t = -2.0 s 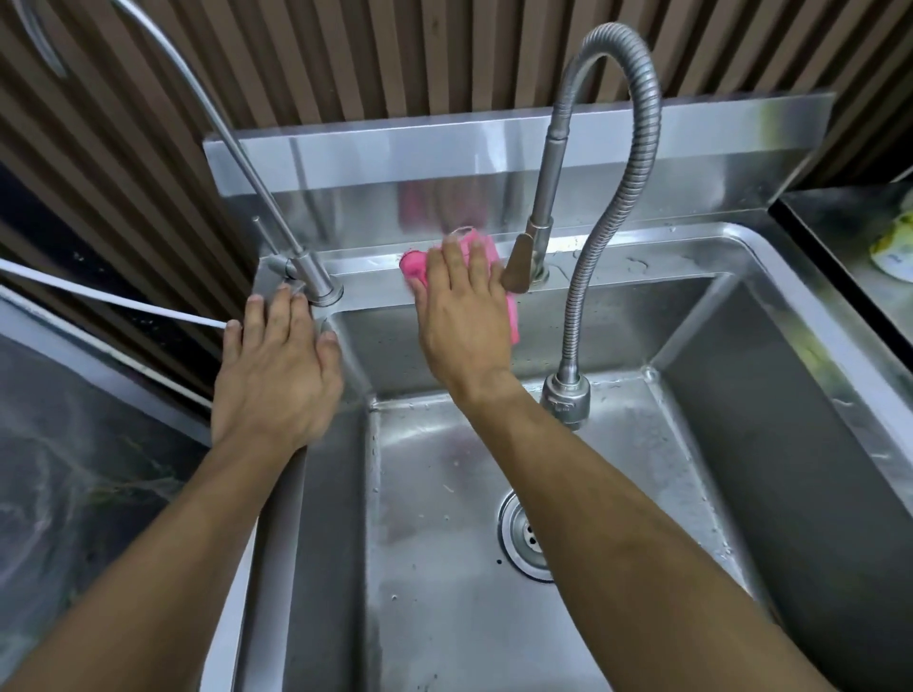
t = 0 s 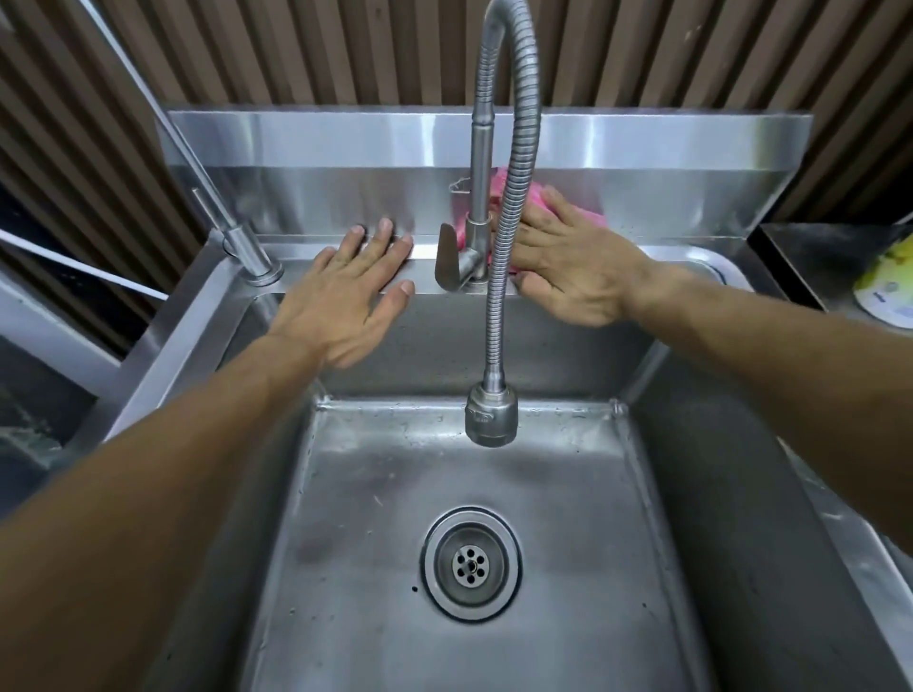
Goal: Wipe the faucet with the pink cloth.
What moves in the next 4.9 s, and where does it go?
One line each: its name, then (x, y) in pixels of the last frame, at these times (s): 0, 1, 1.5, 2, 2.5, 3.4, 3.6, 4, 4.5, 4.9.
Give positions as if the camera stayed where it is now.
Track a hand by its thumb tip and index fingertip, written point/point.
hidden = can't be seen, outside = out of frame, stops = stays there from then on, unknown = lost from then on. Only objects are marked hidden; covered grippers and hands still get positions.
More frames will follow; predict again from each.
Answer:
pink cloth: (525, 211) (519, 250) (530, 251) (634, 243) (621, 212) (684, 213) (682, 216) (669, 221) stops
left hand: (406, 280)/(405, 230) (400, 276)/(405, 233) (413, 272)/(422, 211) (433, 272)/(460, 227) (429, 273)/(453, 225) (425, 278)/(449, 238) (429, 277)/(453, 240) (423, 286)/(444, 254) (442, 247)/(453, 256) (500, 370)/(569, 332)
right hand: (510, 268)/(470, 221) (514, 264)/(511, 226) (494, 268)/(500, 250) (658, 225)/(635, 242) (606, 233)/(688, 210) (660, 228)/(736, 214) (653, 235)/(734, 217) (646, 243)/(718, 219) stops

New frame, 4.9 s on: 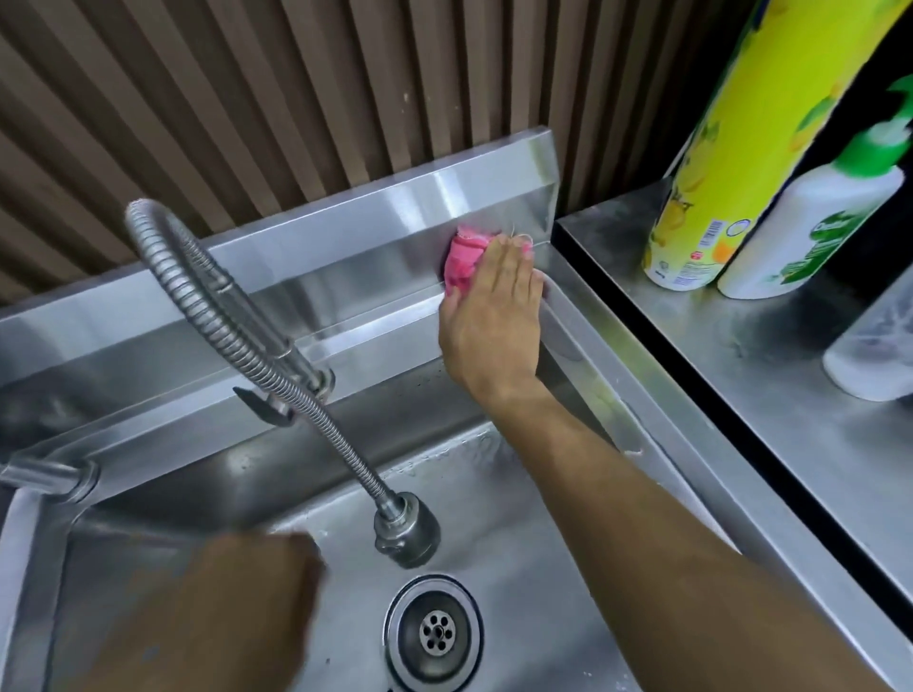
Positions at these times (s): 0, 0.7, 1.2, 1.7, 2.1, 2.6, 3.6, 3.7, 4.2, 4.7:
pink cloth: (475, 260) (482, 272) (518, 246) (523, 236) (567, 290) (555, 301) (615, 371) (604, 348) (654, 409) (710, 477)
left hand: (353, 508)/(400, 448) (416, 353)/(408, 305) (417, 354)/(410, 311) (459, 329)/(459, 289) (464, 331)/(463, 289) (480, 321)/(483, 284) (526, 320)/(525, 290) (553, 332)/(559, 291) (594, 361)/(623, 315) (645, 413)/(678, 368)
right hand: (457, 287)/(509, 239) (447, 301)/(497, 257) (511, 277)/(555, 225) (502, 268)/(559, 218) (522, 300)/(572, 261) (540, 309)/(562, 280) (599, 386)/(626, 348) (594, 373)/(617, 333) (650, 435)/(681, 390) (716, 513)/(743, 452)

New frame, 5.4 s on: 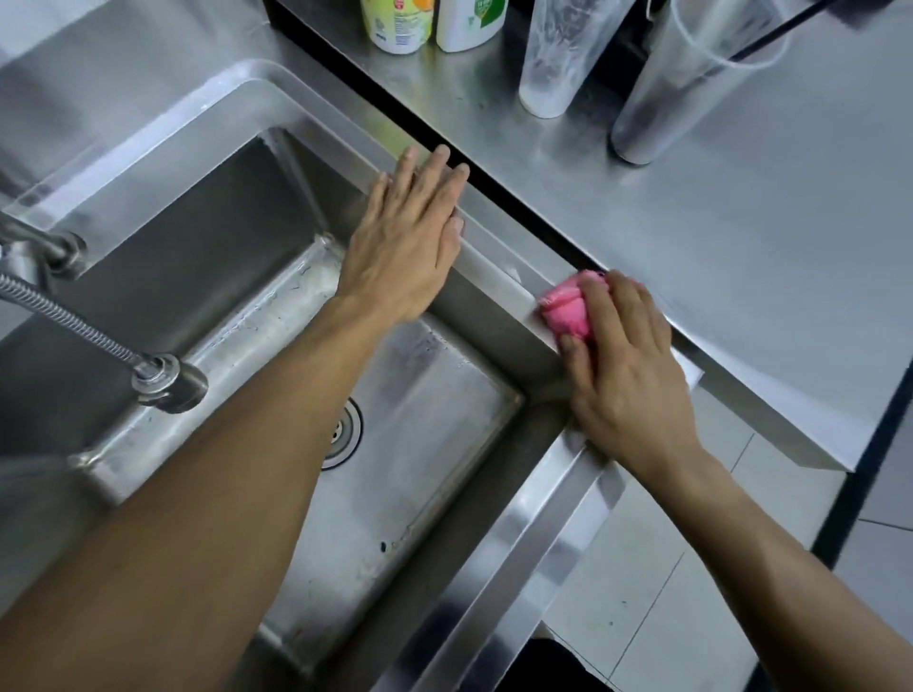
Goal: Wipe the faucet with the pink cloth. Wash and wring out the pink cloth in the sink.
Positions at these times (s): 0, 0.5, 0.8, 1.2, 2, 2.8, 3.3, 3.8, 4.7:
pink cloth: (573, 305) (600, 333) (582, 424) (610, 402) (305, 506) (289, 406) (295, 416) (275, 452) (259, 428)
left hand: (458, 218)/(462, 162) (492, 259)/(496, 200) (525, 280)/(522, 220) (526, 282)/(519, 223) (221, 508)/(230, 474) (61, 366)/(1, 252) (94, 396)/outside (221, 438)/(236, 425) (217, 444)/(210, 434)
right hand: (573, 331)/(596, 277) (607, 353)/(608, 293) (582, 463)/(576, 393) (611, 435)/(609, 374) (311, 511)/(273, 486) (287, 407)/(248, 402) (298, 422)/(260, 414) (235, 441)/(244, 427) (286, 394)/(256, 382)

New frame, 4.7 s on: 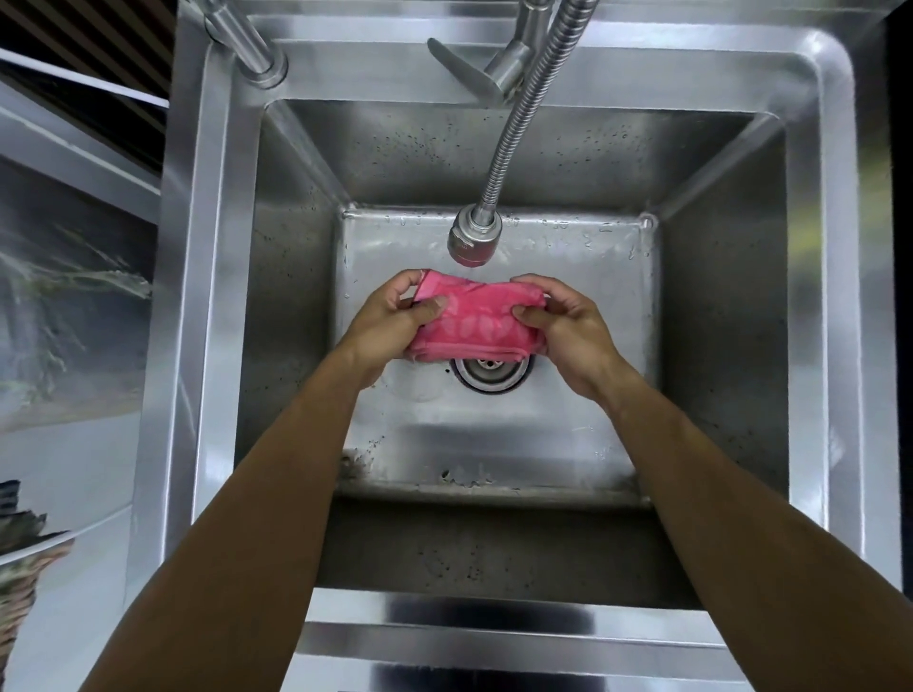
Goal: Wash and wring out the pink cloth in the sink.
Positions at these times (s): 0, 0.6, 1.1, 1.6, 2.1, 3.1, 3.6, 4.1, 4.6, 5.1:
pink cloth: (478, 320) (480, 299) (457, 297) (473, 331) (495, 316) (517, 282) (520, 283) (518, 311) (508, 356) (504, 344)
metal faucet lever handle: (465, 71) (465, 71) (465, 71) (465, 71) (465, 71) (465, 71) (500, 52) (493, 64) stops
left hand: (447, 302)/(446, 287) (470, 265)/(465, 275) (442, 257)/(443, 269) (454, 292)/(459, 278) (455, 295)/(475, 281) (478, 107)/(449, 72) (492, 93)/(509, 70) (494, 279)/(489, 284) (490, 298)/(503, 335) (489, 334)/(481, 310)
right hand: (518, 317)/(510, 287) (501, 268)/(498, 281) (470, 268)/(465, 263) (503, 309)/(490, 298) (538, 325)/(532, 293) (554, 263)/(526, 246) (552, 259)/(534, 236) (538, 270)/(550, 252) (525, 286)/(528, 324) (540, 347)/(532, 310)

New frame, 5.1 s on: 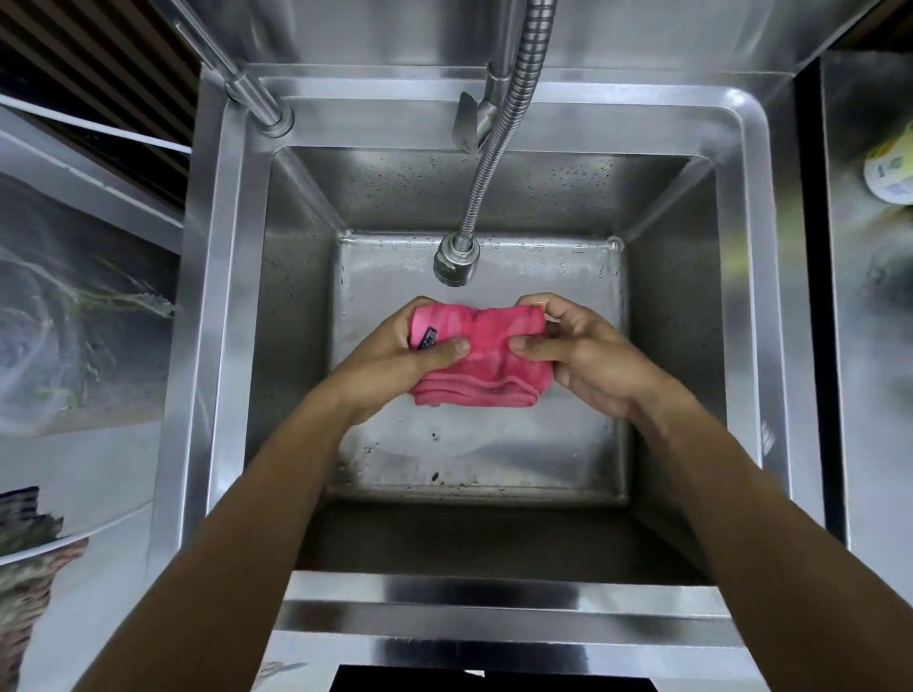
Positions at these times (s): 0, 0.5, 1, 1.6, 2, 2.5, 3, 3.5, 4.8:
pink cloth: (481, 354) (500, 363) (494, 383) (480, 372) (492, 378) (476, 380) (485, 373) stops
left hand: (468, 345)/(461, 325) (453, 359)/(460, 340) (501, 447)/(501, 384) (513, 405)/(490, 396) (475, 407)/(472, 398) (436, 312)/(451, 334) (466, 388)/(459, 382) (473, 406)/(466, 391) (473, 406)/(460, 393)
right hand: (511, 356)/(505, 324) (558, 312)/(494, 341) (509, 435)/(501, 419) (500, 359)/(497, 337) (496, 415)/(492, 362) (475, 456)/(499, 427) (503, 381)/(492, 377) (494, 373)/(479, 360) (499, 368)/(491, 363)

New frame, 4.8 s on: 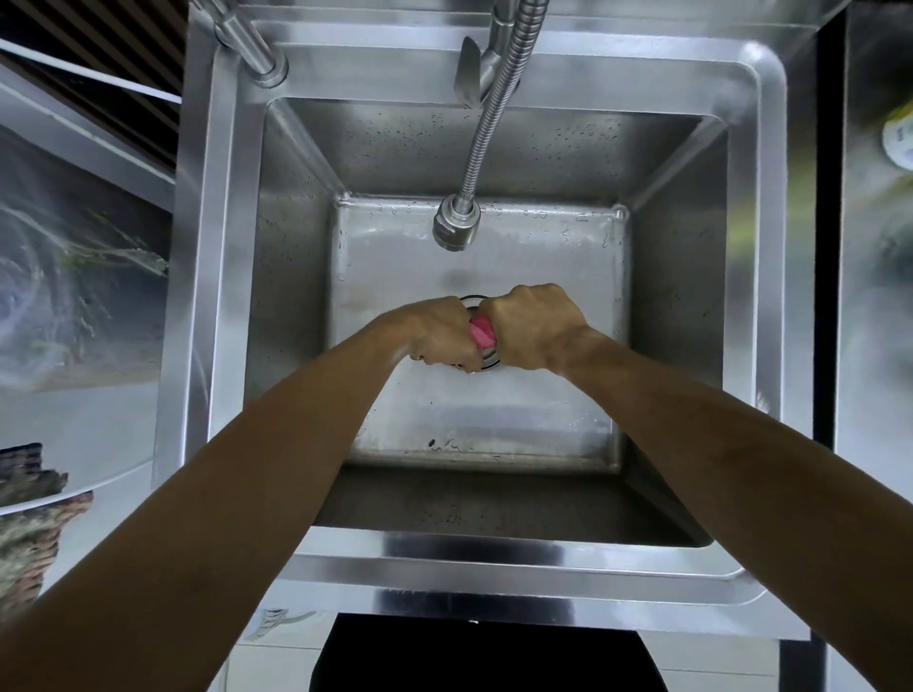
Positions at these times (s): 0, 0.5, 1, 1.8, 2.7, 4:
pink cloth: (482, 332) (491, 332) (425, 366) (403, 376) (827, 599) outside
left hand: (471, 372)/(457, 358) (464, 346)/(475, 318) (403, 345)/(407, 332) (379, 365)/(390, 332) (865, 531)/(894, 519) outside
right hand: (497, 335)/(490, 330) (508, 349)/(504, 327) (455, 382)/(466, 343) (429, 376)/(435, 345) (877, 668)/(907, 657) outside

